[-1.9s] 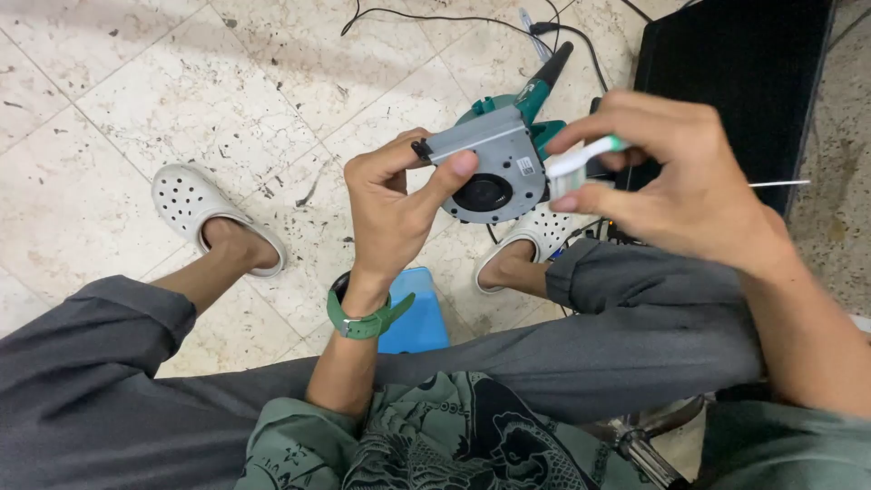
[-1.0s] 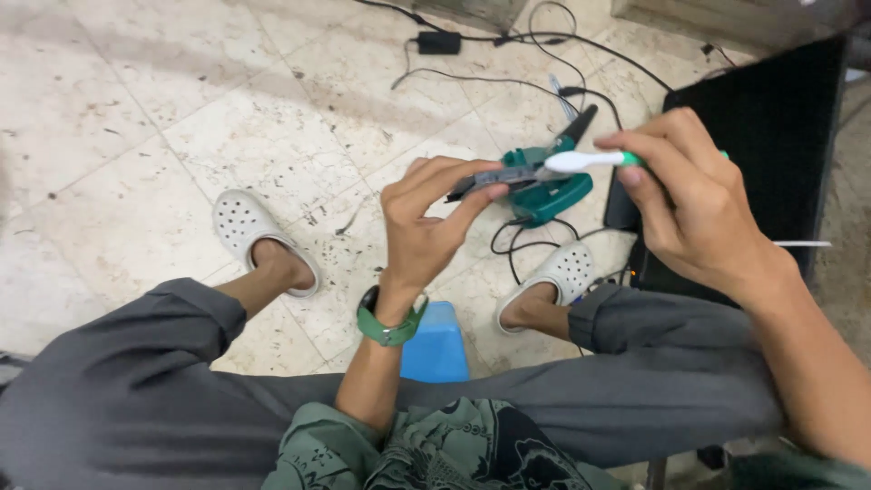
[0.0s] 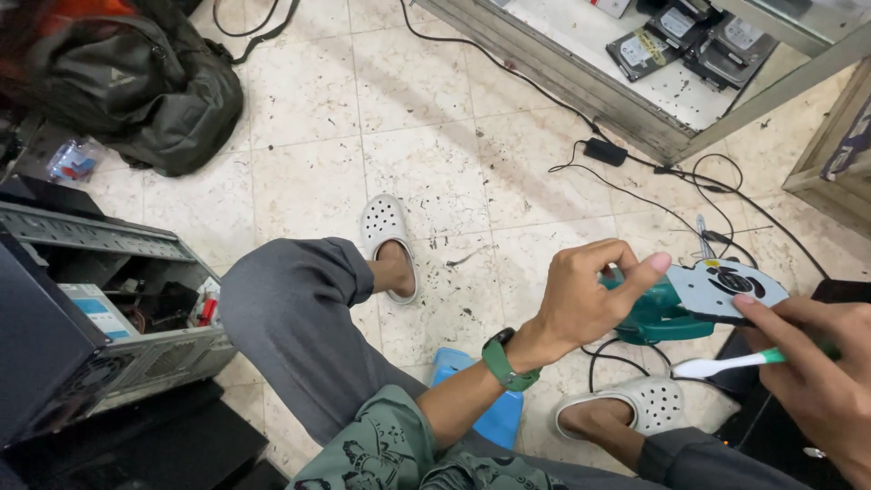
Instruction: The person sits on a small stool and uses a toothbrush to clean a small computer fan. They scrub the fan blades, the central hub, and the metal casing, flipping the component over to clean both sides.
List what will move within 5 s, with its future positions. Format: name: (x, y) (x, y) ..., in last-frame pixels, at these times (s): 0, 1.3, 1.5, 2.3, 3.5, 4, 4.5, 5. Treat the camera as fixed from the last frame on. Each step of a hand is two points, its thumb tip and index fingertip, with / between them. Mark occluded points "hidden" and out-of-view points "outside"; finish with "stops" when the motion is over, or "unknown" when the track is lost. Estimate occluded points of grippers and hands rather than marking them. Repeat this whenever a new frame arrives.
small gray computer fan: (724, 289) (667, 246) (668, 253) (660, 262) (702, 257) (663, 227) (698, 244) (700, 257)
green and white toothbrush: (769, 357) (767, 331) (797, 319) (749, 320) (766, 330) (719, 313) (747, 351) (732, 387)
left hand: (662, 265)/(629, 293) (660, 269)/(658, 230) (660, 276)/(653, 239) (663, 285)/(641, 228) (683, 247)/(685, 207) (676, 262)/(645, 180) (650, 219)/(682, 243) (662, 247)/(667, 265)
right hand: (751, 324)/(743, 292) (732, 333)/(721, 292) (769, 306)/(768, 283) (735, 328)/(730, 308) (729, 280)/(768, 327) (690, 247)/(701, 275) (716, 256)/(729, 340) (698, 300)/(707, 356)

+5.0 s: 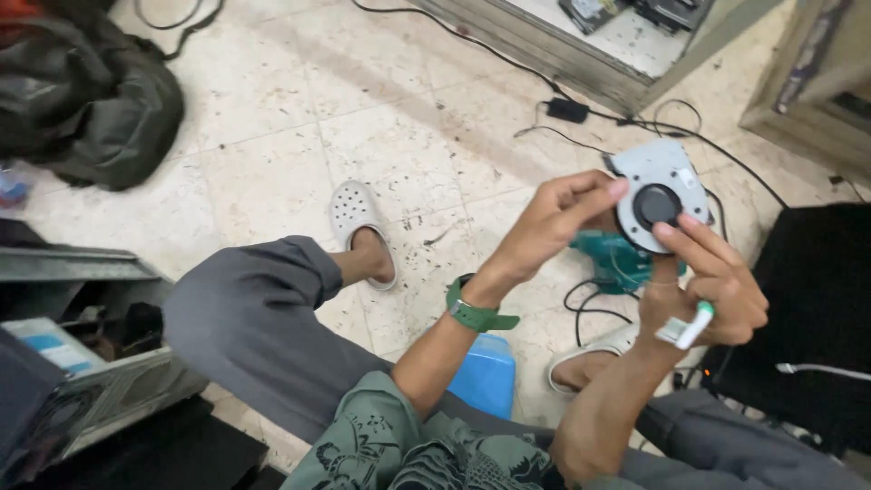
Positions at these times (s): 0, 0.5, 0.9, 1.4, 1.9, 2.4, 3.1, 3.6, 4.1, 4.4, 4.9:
small gray computer fan: (659, 193) (656, 182) (628, 158) (690, 203) (752, 215) (803, 225) (811, 225) (819, 235) (784, 240) (630, 271) (599, 270)
green and white toothbrush: (701, 316) (697, 335) (773, 339) (746, 309) (806, 321) (832, 332) (833, 334) (842, 341) (832, 343) (748, 323) (707, 310)
left hand: (622, 188)/(629, 206) (621, 203)/(600, 205) (598, 189)/(550, 199) (642, 254)/(650, 224) (627, 255)/(634, 255) (603, 244)/(608, 244) (583, 231)/(587, 228) (582, 224)/(582, 234) (587, 266)/(608, 213) (603, 334)/(668, 195) (574, 342)/(643, 222)
right hand: (661, 236)/(676, 289) (686, 243)/(668, 291) (702, 270)/(753, 289) (705, 257)/(694, 245) (768, 263)/(746, 257) (810, 276)/(788, 269) (815, 277)/(797, 264) (826, 289)/(819, 255) (803, 291)/(796, 257) (684, 292)/(666, 289) (641, 286)/(627, 282)

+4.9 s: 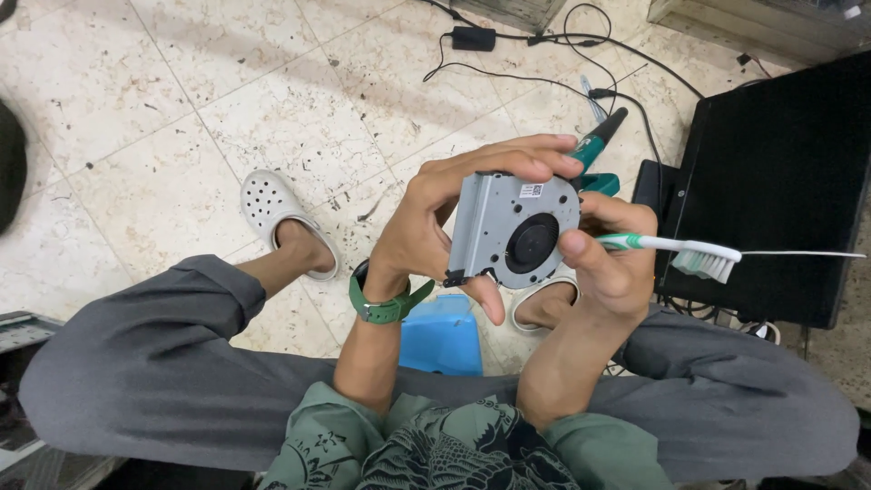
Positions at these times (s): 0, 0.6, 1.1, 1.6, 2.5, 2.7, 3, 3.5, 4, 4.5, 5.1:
small gray computer fan: (516, 229) (512, 215) (566, 188) (541, 207) (495, 119) (481, 96) (469, 102) (448, 105) (472, 114) (497, 122) (521, 129)
green and white toothbrush: (634, 242) (620, 240) (669, 209) (622, 207) (643, 169) (596, 190) (563, 201) (584, 205) (560, 184) (537, 179) (548, 182)
left hand: (498, 322)/(542, 174) (483, 299)/(546, 164) (491, 175)/(565, 147) (505, 184)/(540, 236) (439, 113)/(529, 177) (424, 105)/(531, 111) (399, 119)/(526, 141) (364, 131)/(492, 76) (380, 142)/(493, 114) (428, 144)/(520, 140) (459, 149)/(527, 126)
right hand: (566, 232)/(554, 228) (558, 237)/(545, 229) (617, 174)/(626, 158) (586, 186)/(597, 163) (653, 176)/(613, 151) (588, 197)/(575, 173) (567, 205)/(569, 182) (550, 194)/(547, 184) (546, 174)/(545, 162) (537, 175)/(536, 156) (542, 175)/(545, 159)

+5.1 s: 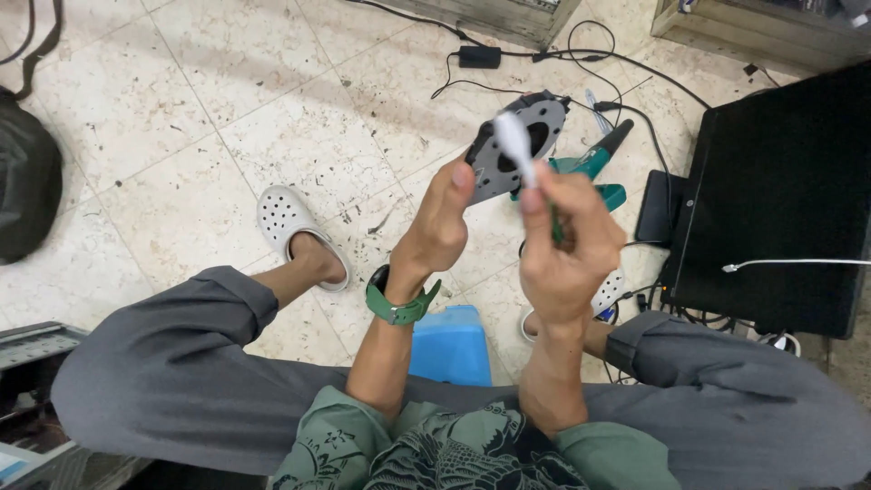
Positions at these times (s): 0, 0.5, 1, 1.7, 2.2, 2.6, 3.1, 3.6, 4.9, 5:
small gray computer fan: (514, 144) (499, 152) (493, 164) (475, 134) (421, 108) (391, 103) (403, 106) (406, 103) (479, 150) (471, 144)
green and white toothbrush: (539, 193) (544, 189) (564, 192) (519, 200) (511, 196) (468, 212) (501, 200) (547, 201) (560, 197) (559, 206)
left hand: (455, 164)/(520, 141) (443, 186)/(510, 117) (434, 196)/(511, 126) (417, 174)/(494, 144) (371, 142)/(448, 92) (341, 135)/(413, 81) (353, 133)/(435, 87) (366, 141)/(441, 95) (492, 158)/(475, 198) (475, 147)/(465, 194)
right hand: (533, 187)/(535, 171) (546, 194)/(548, 178) (562, 200)/(566, 180) (514, 193)/(508, 181) (466, 218)/(463, 208) (460, 215)/(457, 199) (493, 196)/(492, 185) (539, 200)/(540, 191) (554, 199)/(559, 173) (558, 212)/(559, 189)

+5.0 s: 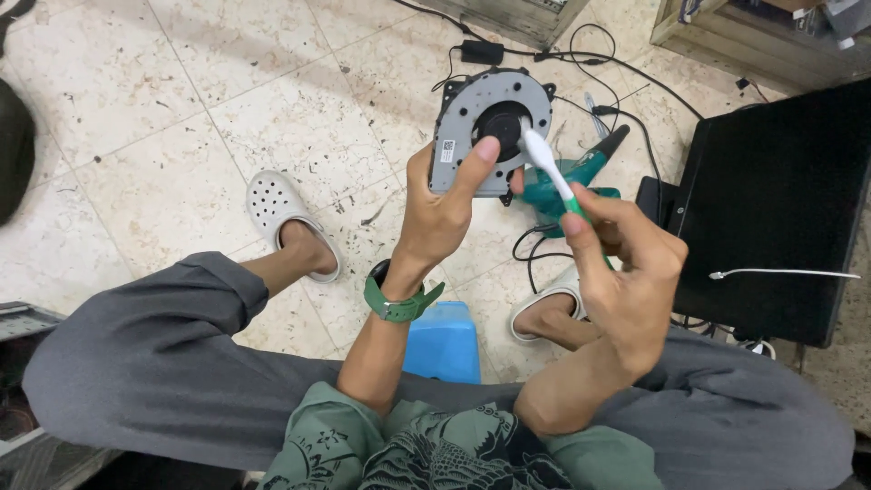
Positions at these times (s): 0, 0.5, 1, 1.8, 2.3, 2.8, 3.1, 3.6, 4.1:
small gray computer fan: (490, 133) (516, 151) (527, 140) (528, 120) (571, 176) (568, 174) (568, 172) (593, 159) (588, 156)
green and white toothbrush: (572, 203) (577, 196) (540, 212) (556, 179) (650, 217) (632, 199) (638, 197) (664, 203) (653, 202)
left hand: (495, 136)/(480, 185) (520, 170)/(497, 205) (464, 145)/(464, 181) (468, 129)/(520, 153) (563, 231)/(577, 117) (566, 238)/(571, 120) (563, 236)/(566, 121) (538, 177)/(548, 130) (533, 172)/(547, 131)
right hand: (570, 208)/(573, 185) (572, 201)/(579, 174) (538, 217)/(540, 196) (554, 186)/(551, 163) (635, 211)/(637, 185) (587, 180)/(643, 139) (594, 176)/(646, 139) (633, 166)/(622, 157) (620, 167)/(618, 187)

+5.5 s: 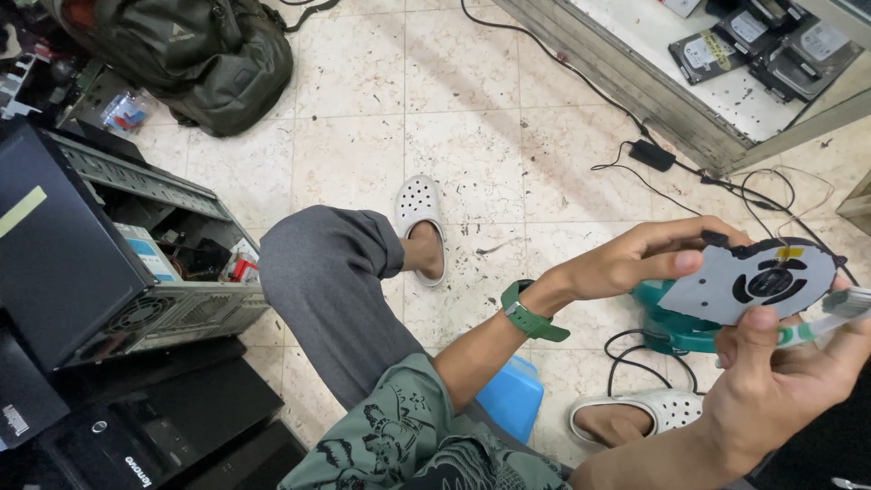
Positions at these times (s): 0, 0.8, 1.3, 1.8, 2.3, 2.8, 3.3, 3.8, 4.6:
small gray computer fan: (751, 280) (736, 262) (706, 224) (709, 234) (693, 225) (729, 328) (768, 336) (783, 308) (787, 305)
green and white toothbrush: (803, 331) (776, 309) (766, 291) (745, 297) (733, 323) (830, 394) outside (803, 391) (789, 378)
left hand: (701, 260)/(749, 247) (725, 246)/(683, 273) (684, 210)/(702, 208) (687, 229)/(699, 224) (658, 208)/(672, 205) (739, 313)/(762, 302) (728, 320)/(697, 326) (735, 301)/(738, 290) (742, 296)/(736, 294)
right hand: (765, 297)/(840, 277) (741, 289)/(813, 275) (757, 292)/(781, 273) (734, 296)/(743, 280) (723, 324)/(726, 304) (794, 378)/(779, 352) (839, 386)/(812, 373) (808, 408)/(799, 374) (789, 374)/(772, 352)

